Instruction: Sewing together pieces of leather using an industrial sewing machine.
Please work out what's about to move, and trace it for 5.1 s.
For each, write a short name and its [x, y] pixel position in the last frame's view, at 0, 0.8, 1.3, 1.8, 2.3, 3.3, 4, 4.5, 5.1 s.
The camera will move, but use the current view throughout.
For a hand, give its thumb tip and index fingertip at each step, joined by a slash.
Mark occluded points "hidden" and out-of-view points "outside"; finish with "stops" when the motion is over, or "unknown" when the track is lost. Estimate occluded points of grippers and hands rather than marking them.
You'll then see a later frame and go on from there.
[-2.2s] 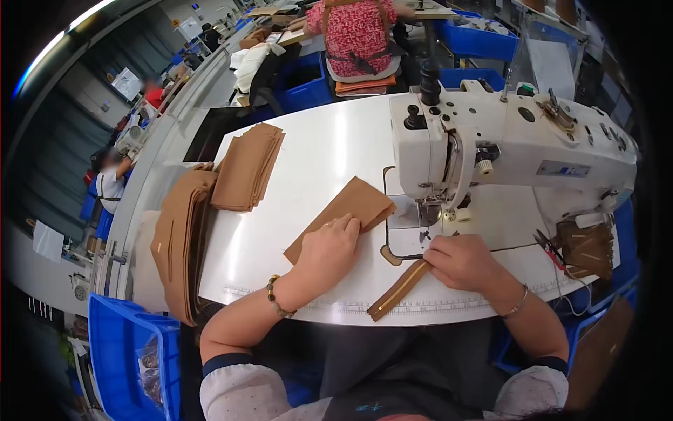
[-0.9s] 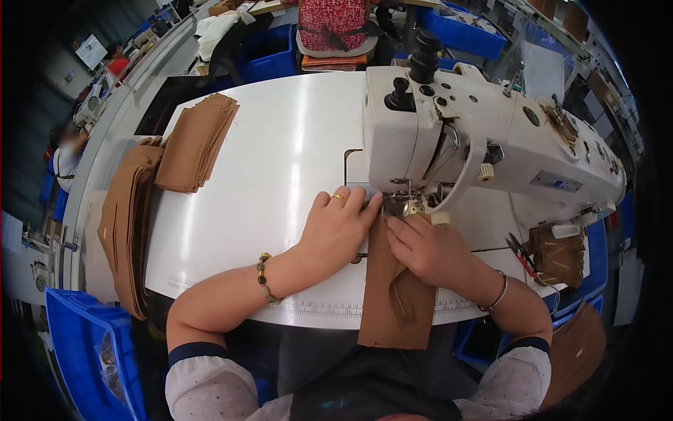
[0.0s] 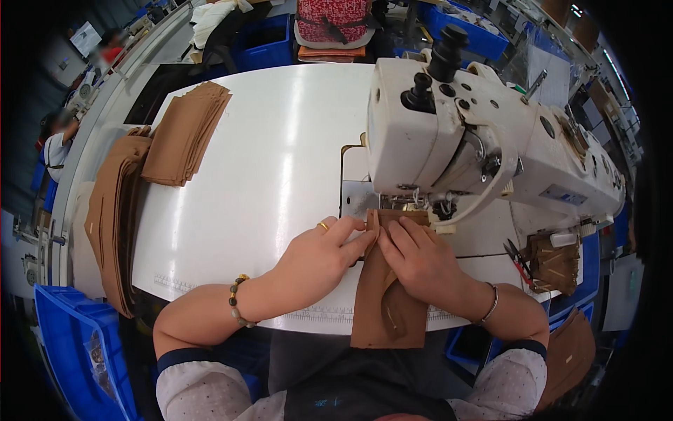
small rectangular brown lining piece: [389, 279] [399, 283] [398, 280] [400, 274] [397, 263] [398, 258] [401, 282] [403, 282] [400, 288]
brown zipper with gold teeth: [392, 286] [391, 274] [391, 274] [391, 268] [409, 269] [408, 302] [385, 276] stops
left hand: [352, 256]/[364, 236] [361, 261]/[367, 226] [370, 266]/[373, 222] [374, 259]/[371, 218] [352, 338]/[363, 326] [376, 269]/[376, 216] [364, 275]/[371, 227] [366, 273]/[371, 224] [368, 285]/[377, 230]
right hand: [398, 260]/[383, 231] [403, 248]/[390, 231] [397, 248]/[387, 227] [399, 237]/[389, 214] [393, 312]/[380, 298] [415, 286]/[409, 275] [395, 254]/[386, 232] [399, 254]/[387, 234] [400, 267]/[388, 244]

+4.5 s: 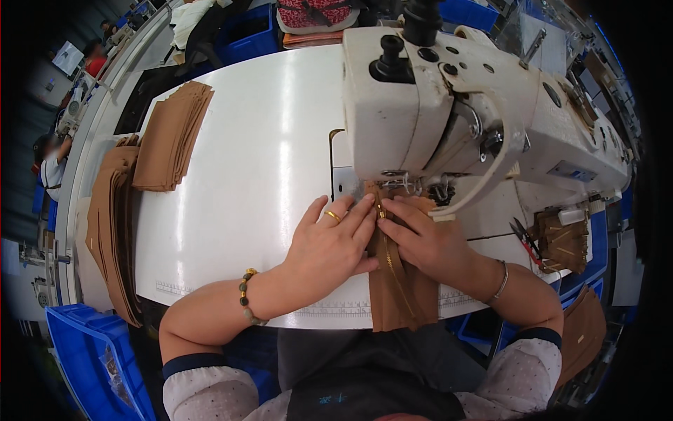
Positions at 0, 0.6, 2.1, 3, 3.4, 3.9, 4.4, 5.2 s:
brown zipper with gold teeth: [390, 261] [390, 266] [390, 264] [394, 260] [409, 255] [400, 254] [394, 256] [395, 263]
left hand: [367, 262]/[368, 211] [369, 275]/[374, 217] [369, 271]/[375, 210] [372, 264]/[382, 214] [375, 266]/[387, 240] [375, 262]/[386, 238] stops
right hand: [400, 240]/[385, 220] [402, 253]/[387, 230] [404, 252]/[386, 219] [407, 244]/[391, 211] [417, 245]/[393, 210] [408, 251]/[397, 234] [405, 255]/[396, 240] [405, 235]/[397, 212]

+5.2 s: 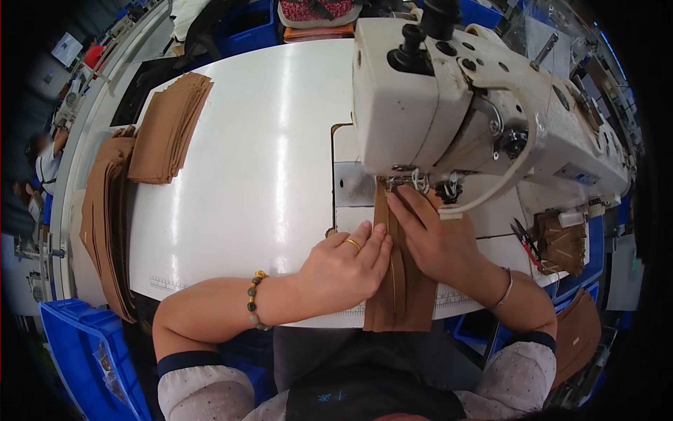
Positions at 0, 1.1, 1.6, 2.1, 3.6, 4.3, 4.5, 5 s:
small rectangular brown lining piece: [407, 263] [396, 252] [396, 255] [410, 257] [410, 262] [410, 260] [410, 263] [409, 275]
brown zipper with gold teeth: [395, 261] [383, 262] [388, 258] [396, 254] [391, 257] [389, 256] [385, 252] [382, 255]
left hand: [367, 262]/[382, 236] [368, 255]/[381, 229] [365, 255]/[384, 224] [368, 255]/[385, 224] [361, 256]/[383, 225] [363, 263]/[382, 233] [365, 301]/[382, 280] [367, 320]/[380, 307]
right hand: [406, 233]/[399, 210] [402, 286]/[409, 271] [395, 270]/[402, 254] [401, 249]/[389, 203] [406, 257]/[401, 213] [388, 245]/[386, 210] [387, 249]/[382, 210] [379, 271]/[379, 210]

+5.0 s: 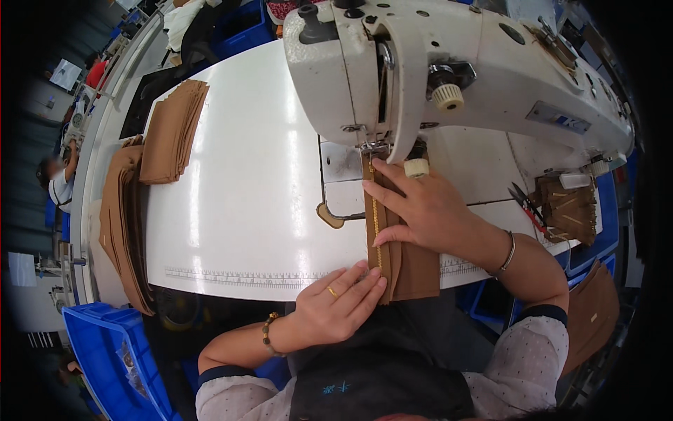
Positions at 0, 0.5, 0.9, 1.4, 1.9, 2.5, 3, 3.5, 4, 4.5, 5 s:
small rectangular brown lining piece: [405, 247] [397, 230] [399, 225] [401, 223] [403, 220] [434, 274] [430, 277] [432, 277] [435, 274] stops
brown zipper with gold teeth: [376, 228] [377, 226] [385, 222] [387, 221] [384, 219] [383, 260] [381, 264] [381, 261] [380, 245] [379, 234] [381, 231]
large brown leather panel with slot: [113, 219] [113, 219] [113, 219] [116, 217] [102, 239] [344, 286] [348, 276] [345, 269] [346, 248] [346, 230] [346, 228]
left hand: [366, 294]/[378, 281] [373, 306]/[378, 287] [156, 242]/[145, 233] [133, 247]/[128, 244] [101, 236]/[97, 223] [390, 313]/[415, 258] [362, 216]/[366, 173] [363, 209]/[367, 170] [357, 178]/[354, 148] [353, 177]/[350, 149] [367, 223]/[365, 178]
right hand: [375, 245]/[369, 184] [380, 260]/[368, 187] [388, 258]/[378, 185] [391, 253]/[382, 182] [387, 250]/[379, 181] [389, 215]/[373, 182] [392, 228]/[376, 193] [396, 227]/[382, 195] [399, 228]/[378, 193] [400, 230]/[377, 198] [399, 235]/[378, 199]

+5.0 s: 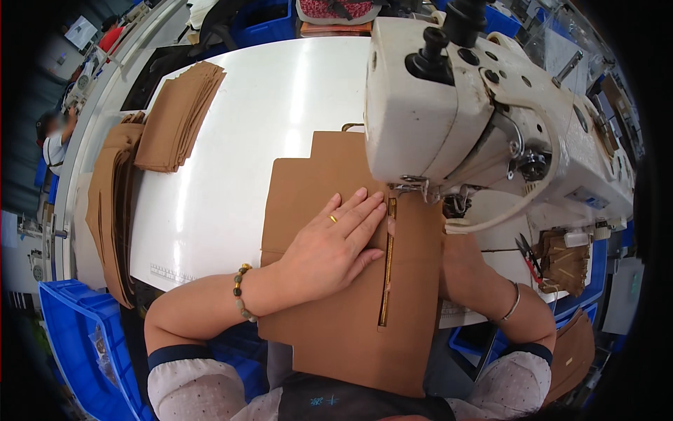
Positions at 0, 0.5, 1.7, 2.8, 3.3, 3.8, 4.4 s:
small rectangular brown lining piece: [439, 310] [438, 311] [438, 310] [439, 301] [440, 303] [444, 272] [446, 271]
left hand: [375, 253]/[382, 207] [374, 244]/[384, 206] [371, 238]/[382, 203] [382, 247]/[385, 207] stops
right hand: [405, 268]/[390, 230] [407, 267]/[391, 229] [405, 265]/[390, 225] [425, 228]/[430, 203] [421, 253]/[425, 218] unknown

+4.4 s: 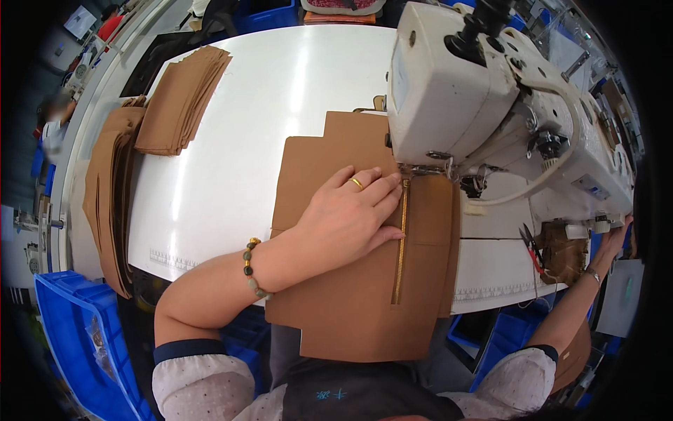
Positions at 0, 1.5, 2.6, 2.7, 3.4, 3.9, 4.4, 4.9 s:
small rectangular brown lining piece: [453, 258] [448, 260] [446, 287] [446, 288] [447, 287] [448, 283] [448, 280] [448, 275]
brown zipper with gold teeth: [402, 242] [406, 240] [410, 242] [411, 242] [409, 240] [409, 237] [409, 233] [410, 230]
left hand: [395, 233]/[397, 188] [391, 229]/[391, 186] [387, 247]/[387, 187] [387, 248]/[388, 188] [386, 244]/[392, 188] [389, 238]/[389, 182] [390, 232]/[390, 179] [388, 228]/[392, 180]
right hand: [629, 217]/[622, 203] [469, 166]/[468, 164] [401, 237]/[415, 215] [401, 237]/[415, 216] [402, 236]/[410, 199] [402, 230]/[410, 193] [402, 226]/[410, 190] [402, 222]/[408, 186]

